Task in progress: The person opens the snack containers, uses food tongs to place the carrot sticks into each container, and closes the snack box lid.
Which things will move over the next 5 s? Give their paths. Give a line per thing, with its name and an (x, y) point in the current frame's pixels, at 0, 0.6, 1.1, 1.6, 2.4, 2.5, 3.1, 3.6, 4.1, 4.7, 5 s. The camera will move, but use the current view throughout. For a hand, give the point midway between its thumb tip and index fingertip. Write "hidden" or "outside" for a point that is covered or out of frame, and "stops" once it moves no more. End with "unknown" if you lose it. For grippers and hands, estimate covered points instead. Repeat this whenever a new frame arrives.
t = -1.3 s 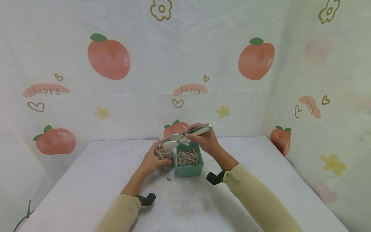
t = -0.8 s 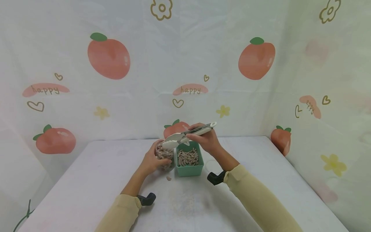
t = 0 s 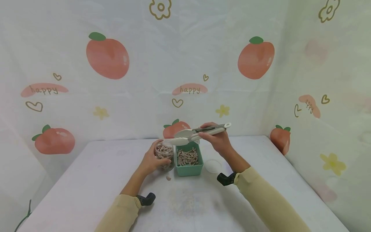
white and steel food tongs: (196, 134) (205, 141) (202, 144) (200, 146) (199, 145) (199, 144) (199, 145) (199, 145) (200, 145) (206, 138) (205, 134)
right hand: (198, 131) (204, 139) (201, 142) (199, 144) (197, 144) (197, 143) (197, 144) (197, 144) (198, 143) (204, 136) (203, 131)

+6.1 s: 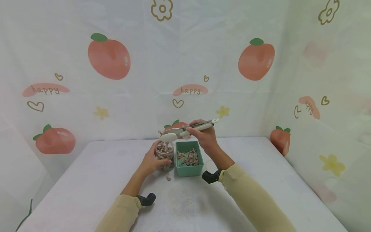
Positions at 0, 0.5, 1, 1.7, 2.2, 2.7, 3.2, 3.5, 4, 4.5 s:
white and steel food tongs: (188, 130) (186, 136) (183, 136) (186, 134) (197, 132) (204, 134) (205, 137) (205, 140) (203, 142) (200, 143)
right hand: (186, 127) (184, 133) (181, 135) (185, 131) (197, 129) (204, 132) (205, 134) (205, 135) (200, 139) (197, 141)

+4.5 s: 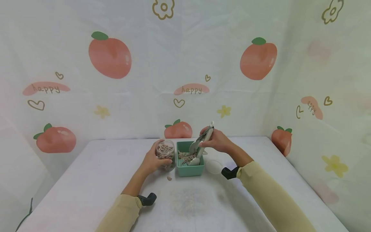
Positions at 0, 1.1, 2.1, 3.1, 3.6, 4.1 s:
white and steel food tongs: (201, 143) (201, 141) (201, 142) (205, 139) (206, 133) (200, 128)
bunch of brownish snack sticks: hidden hidden hidden (189, 149) (187, 142) (181, 137)
right hand: (199, 140) (199, 140) (198, 143) (201, 139) (203, 132) (197, 125)

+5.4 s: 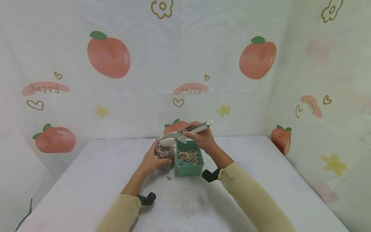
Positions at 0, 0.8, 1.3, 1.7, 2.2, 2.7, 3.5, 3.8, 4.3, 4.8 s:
white and steel food tongs: (185, 133) (189, 130) (189, 132) (187, 132) (184, 132) (194, 131) (208, 139) (206, 142) (202, 145) (200, 145)
right hand: (182, 131) (186, 129) (186, 130) (183, 130) (182, 130) (194, 128) (207, 136) (206, 139) (200, 143) (198, 144)

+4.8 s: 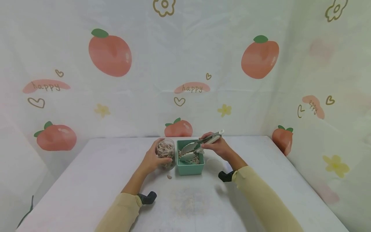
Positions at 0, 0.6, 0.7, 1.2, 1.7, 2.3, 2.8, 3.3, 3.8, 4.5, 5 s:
white and steel food tongs: (201, 144) (199, 144) (199, 144) (203, 142) (207, 135) (200, 128) (192, 130) (190, 131) (184, 135) (193, 132) (202, 131)
right hand: (199, 143) (197, 143) (197, 143) (201, 140) (205, 133) (199, 125) (191, 128) (189, 128) (183, 132) (195, 129) (203, 127)

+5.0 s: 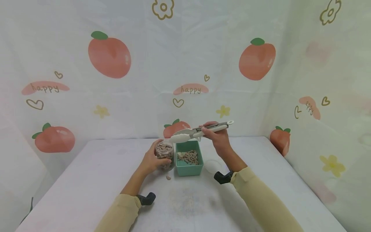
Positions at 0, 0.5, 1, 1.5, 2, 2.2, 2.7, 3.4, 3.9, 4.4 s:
white and steel food tongs: (201, 131) (212, 133) (223, 139) (231, 141) (236, 142) (237, 144) (239, 148) (239, 158) (239, 159) (239, 162)
right hand: (201, 128) (214, 130) (225, 136) (233, 138) (239, 140) (239, 142) (241, 150) (246, 160) (243, 160) (244, 164)

